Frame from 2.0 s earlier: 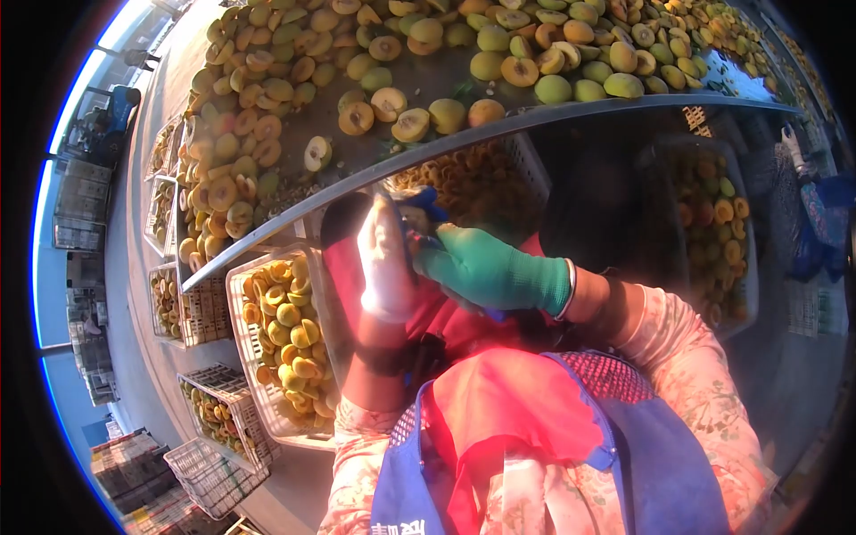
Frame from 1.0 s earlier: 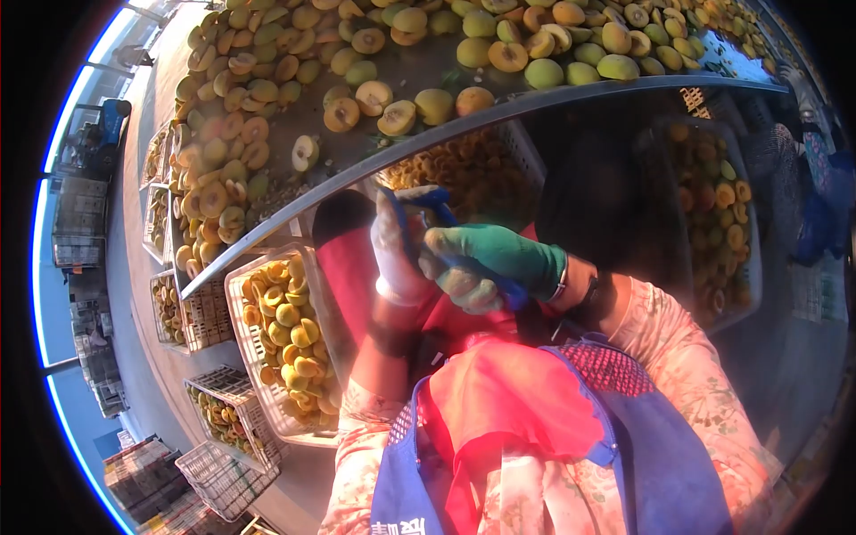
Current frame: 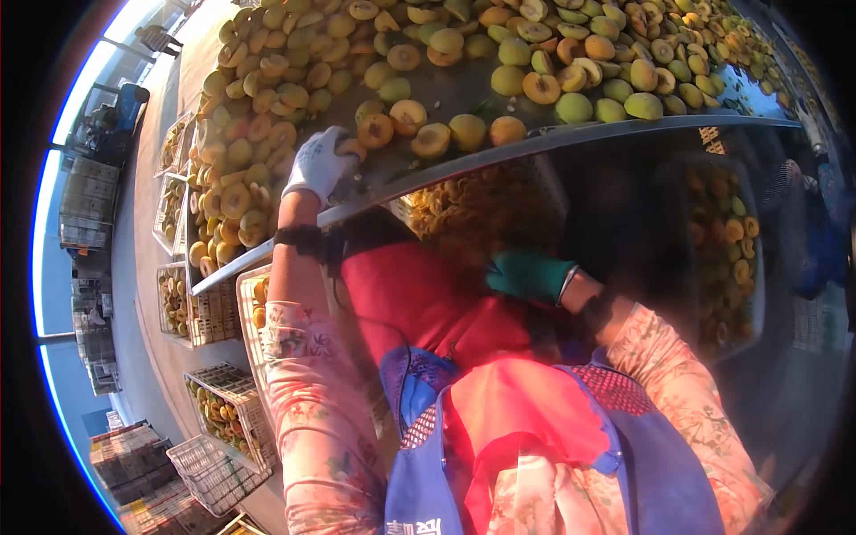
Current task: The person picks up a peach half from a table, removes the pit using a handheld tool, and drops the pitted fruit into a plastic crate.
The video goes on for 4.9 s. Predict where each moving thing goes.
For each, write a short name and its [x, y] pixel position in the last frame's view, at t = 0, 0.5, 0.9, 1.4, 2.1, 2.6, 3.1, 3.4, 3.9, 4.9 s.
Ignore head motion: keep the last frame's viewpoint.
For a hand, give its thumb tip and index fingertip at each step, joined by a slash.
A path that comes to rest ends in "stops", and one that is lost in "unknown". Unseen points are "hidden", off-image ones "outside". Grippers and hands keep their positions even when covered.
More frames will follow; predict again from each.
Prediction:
blue-handled pitting tool: [483, 248] [480, 225] [470, 267] [476, 267] [470, 271] [469, 272] [469, 276] [488, 299] [488, 289] [477, 212]
peach half: [350, 150] [420, 242] [449, 270] [457, 265] [458, 259] [461, 261] [467, 260] [471, 262] [406, 262] hidden
peach half: [374, 130] [374, 130] [374, 130] [374, 130] [374, 130] [374, 130] [374, 130] [374, 130] [374, 130] [380, 172]
left hand: [352, 156]/[341, 129] [397, 216]/[416, 216] [415, 226]/[461, 241] [432, 216]/[470, 233] [416, 225]/[458, 226] [422, 226]/[464, 231] [422, 229]/[462, 225] [429, 241]/[466, 229] [355, 237]/[401, 226] [387, 201]/[380, 142]
right hand: [492, 280]/[498, 273] [479, 253]/[483, 238] [471, 289]/[480, 259] [471, 289]/[477, 267] [458, 286]/[463, 269] [462, 292]/[462, 275] [462, 291]/[466, 297] [464, 284]/[469, 310] [478, 269]/[474, 298] [475, 234]/[478, 222]

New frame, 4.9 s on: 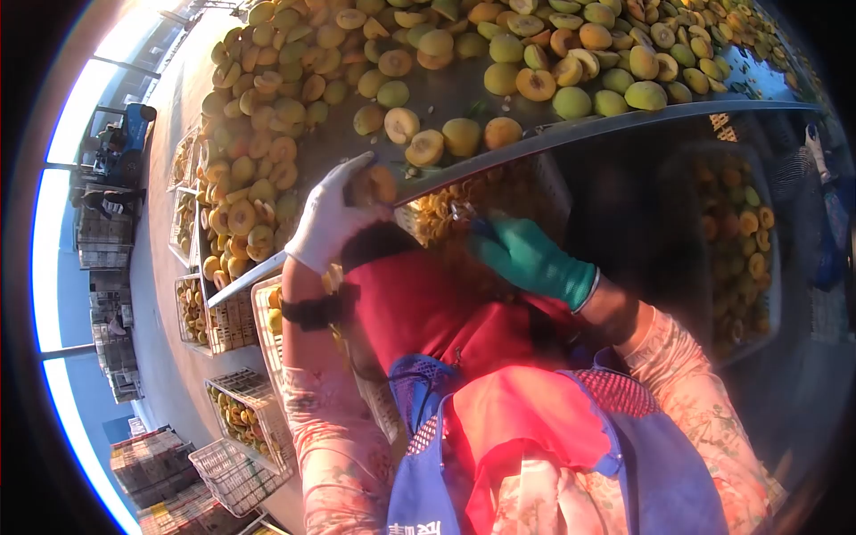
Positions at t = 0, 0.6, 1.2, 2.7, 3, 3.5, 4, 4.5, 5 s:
blue-handled pitting tool: [471, 221] [446, 269] [441, 280] [490, 269] [495, 266] [487, 192] [463, 281] stops
peach half: [373, 186] [425, 267] [423, 270] hidden hidden hidden hidden hidden hidden
peach half: [424, 148] [424, 148] [424, 148] [424, 148] [424, 148] [415, 181] [446, 276] [449, 288] [452, 275]
left hand: [382, 214]/[370, 155] [380, 255]/[421, 220] [380, 246]/[431, 230] [297, 319]/[282, 310] [388, 174]/[369, 152] [416, 171]/[414, 155] [402, 227]/[464, 249] [422, 242]/[470, 260] [427, 239]/[462, 234]
right hand: [469, 245]/[474, 231] [444, 300]/[458, 275] [436, 304]/[444, 294] [486, 282]/[493, 259] [493, 278]/[501, 273] [479, 232]/[484, 214] [467, 307]/[474, 277] [474, 310]/[482, 291] [459, 305]/[466, 304]

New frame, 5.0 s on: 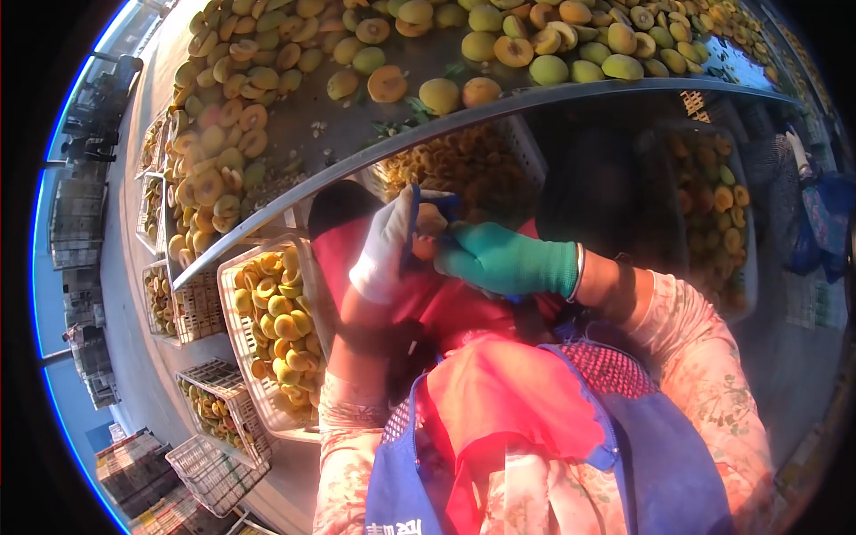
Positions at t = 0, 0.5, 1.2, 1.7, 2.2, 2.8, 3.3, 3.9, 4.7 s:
blue-handled pitting tool: [443, 238] [462, 264] [455, 232] [465, 207] [435, 187] [431, 230] [435, 233] stops
peach half: [387, 84] [387, 84] [387, 84] [393, 77] [417, 171] [410, 217] [414, 222] [413, 218] [420, 218]
left hand: [402, 188]/[438, 190] [405, 213]/[423, 183] [269, 299]/[271, 295] [395, 85]/[370, 56] [385, 144]/[415, 141] [376, 200]/[402, 180] [378, 210]/[408, 184] [384, 207]/[403, 178] [407, 212]/[411, 184]
right hand: [436, 259]/[442, 261] [438, 243]/[446, 274] [454, 253]/[458, 250] [460, 226]/[467, 233] [429, 213]/[440, 185] [421, 258]/[432, 232] [421, 260]/[423, 251] [423, 249]/[431, 266] [428, 250]/[438, 274]

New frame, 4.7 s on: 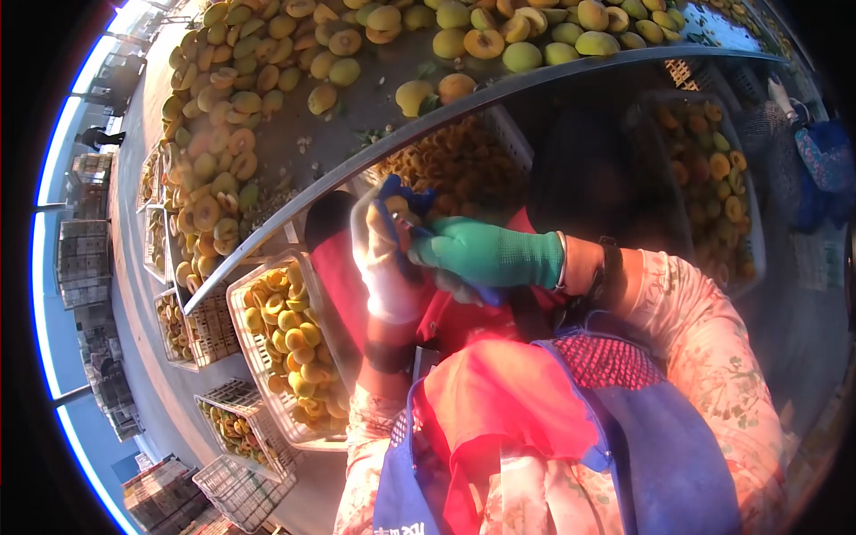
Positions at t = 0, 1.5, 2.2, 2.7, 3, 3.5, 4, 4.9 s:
blue-handled pitting tool: [421, 235] [438, 231] [411, 224] hidden hidden hidden hidden [468, 217]
peach half: [399, 219] [400, 179] [374, 178] [278, 260] hidden hidden hidden hidden
left hand: [388, 215]/[391, 188] [359, 181]/[406, 155] [339, 177]/[380, 153] [258, 255]/[278, 230] [305, 363]/[308, 361] [321, 409]/[316, 414] [294, 338]/[284, 331] [233, 279]/[219, 265]
right hand: [412, 249]/[426, 272] [412, 213]/[418, 238] [385, 199]/[388, 228] [439, 220]/[443, 202] [455, 222]/[455, 204] [465, 224]/[463, 205] [476, 226]/[479, 214] [462, 228]/[466, 206]

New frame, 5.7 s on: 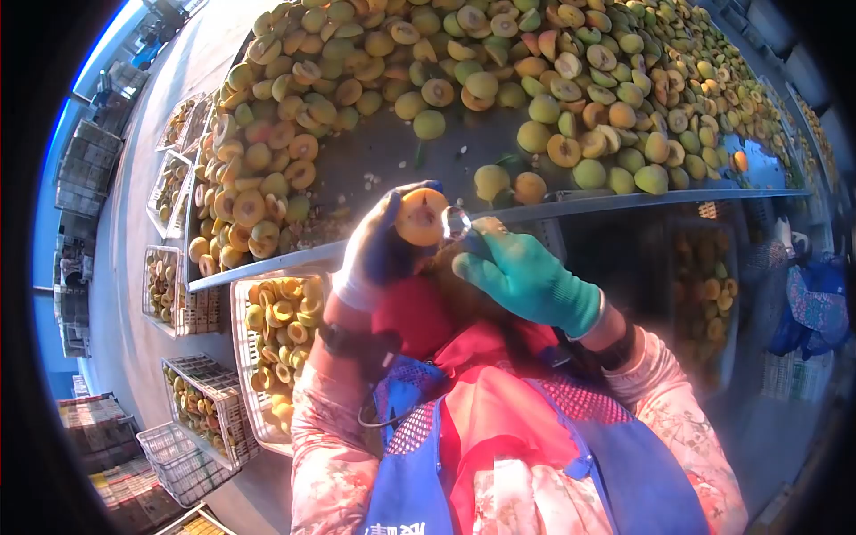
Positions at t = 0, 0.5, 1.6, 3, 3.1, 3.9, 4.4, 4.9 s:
blue-handled pitting tool: [463, 230] [454, 281] [464, 307] [460, 306] [461, 309] [483, 331] [484, 298] [490, 291]
peach half: [421, 217] [436, 263] [445, 298] [437, 280] [439, 280] [410, 270] hidden hidden
left hand: [437, 225]/[433, 185] [411, 236]/[446, 236] [435, 253]/[460, 283] [416, 282]/[442, 249] [414, 279]/[448, 255] [376, 257]/[415, 247] [323, 271]/[307, 247] [420, 205]/[422, 192]
right hand: [459, 267]/[467, 234] [451, 306]/[468, 278] [466, 328]/[477, 297] [455, 321]/[461, 343] [458, 318]/[462, 343] [475, 321]/[464, 339] [484, 314]/[489, 299] [488, 306]/[492, 295]

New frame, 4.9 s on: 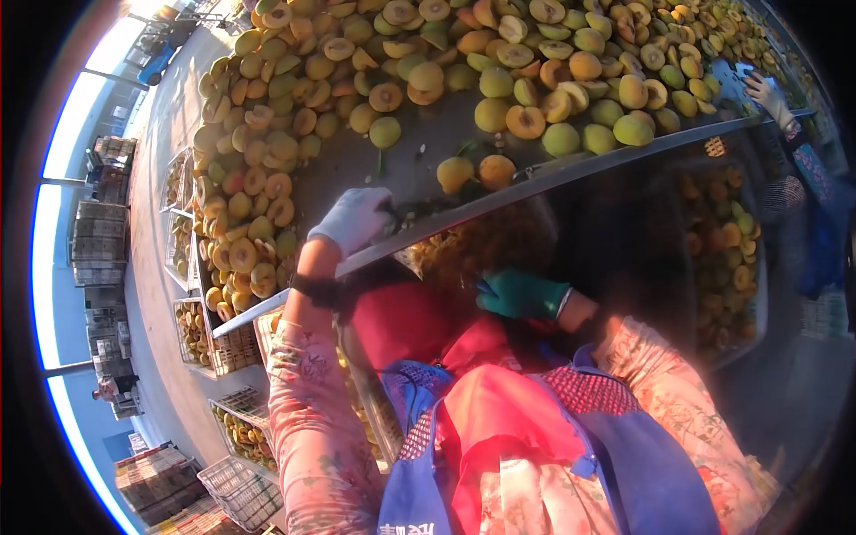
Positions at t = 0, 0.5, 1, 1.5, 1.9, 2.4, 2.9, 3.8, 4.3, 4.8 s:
blue-handled pitting tool: [481, 285] [479, 286] [486, 279] [494, 272] [511, 253] [500, 252] [494, 249] [459, 298] [457, 306] [450, 311]
peach half: [455, 174] [455, 174] [455, 174] [444, 193] [479, 287] [444, 287] [440, 285] [442, 283] [439, 287] [434, 292]
left hand: [388, 218]/[389, 204] [394, 162]/[386, 154] [461, 184]/[460, 138] [452, 225]/[463, 170] [507, 321]/[485, 247] [412, 270]/[454, 265] [407, 260]/[460, 262] [414, 277]/[435, 258] [409, 283]/[440, 260] [403, 292]/[439, 266]
right hand: [481, 301]/[487, 288] [480, 298]/[485, 283] [492, 306]/[498, 298] [497, 291]/[499, 274] [501, 284]/[507, 265] [496, 274]/[501, 253] [488, 277]/[498, 257] [452, 317]/[464, 301] [453, 325]/[455, 331] [447, 335]/[454, 340]

